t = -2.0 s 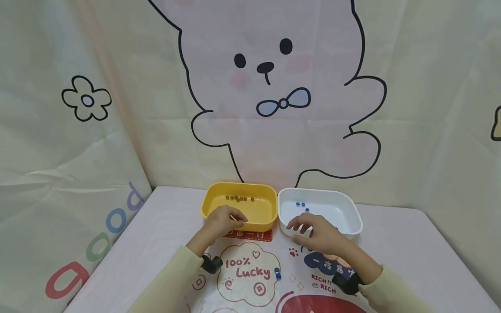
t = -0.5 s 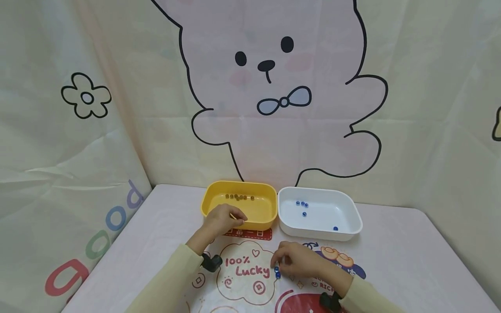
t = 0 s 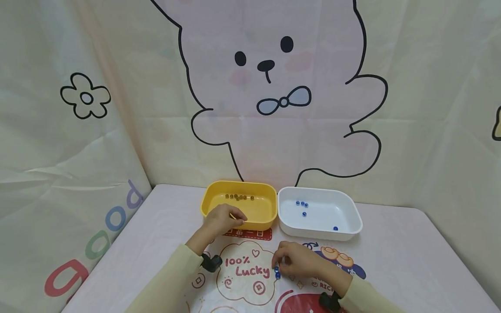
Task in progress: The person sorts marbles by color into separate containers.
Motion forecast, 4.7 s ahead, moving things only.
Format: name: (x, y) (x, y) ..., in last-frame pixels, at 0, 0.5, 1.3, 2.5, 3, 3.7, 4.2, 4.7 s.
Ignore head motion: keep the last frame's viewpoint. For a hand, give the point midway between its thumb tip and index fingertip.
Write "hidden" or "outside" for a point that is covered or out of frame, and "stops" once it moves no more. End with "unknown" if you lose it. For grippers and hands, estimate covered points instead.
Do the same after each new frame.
light blue marble: (276, 270) (278, 268) (281, 262) (292, 244) (298, 235) (308, 220) (312, 215) (313, 217)
right hand: (278, 271) (279, 271) (283, 263) (294, 246) (302, 236) (311, 222) (316, 217) (317, 218)

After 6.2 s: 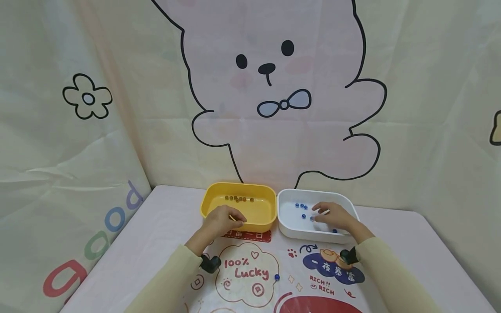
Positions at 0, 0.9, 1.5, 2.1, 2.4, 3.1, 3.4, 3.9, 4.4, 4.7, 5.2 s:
dark blue marble: (277, 277) (277, 277) (277, 277) (277, 277) (277, 277) (277, 277) (276, 276) (276, 276) (276, 276) (277, 274) (279, 265)
right hand: (317, 217) (318, 222) (308, 238) (287, 263) (282, 273) (279, 280) (278, 280) (278, 281) (278, 281) (278, 280) (281, 267)

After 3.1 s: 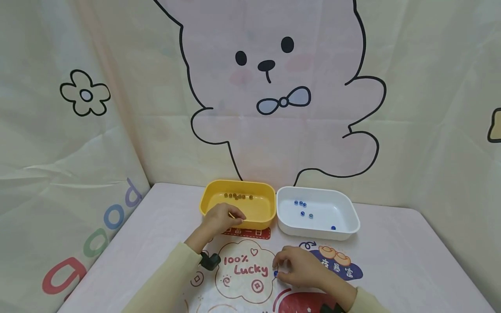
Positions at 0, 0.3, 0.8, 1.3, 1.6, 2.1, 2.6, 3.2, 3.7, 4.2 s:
dark blue marble: (276, 274) (276, 273) (276, 273) (276, 273) (276, 271) (279, 262) (288, 245) (302, 224) (312, 212) (315, 210)
right hand: (278, 277) (278, 277) (278, 278) (277, 278) (277, 276) (280, 264) (290, 248) (306, 227) (315, 214) (318, 213)

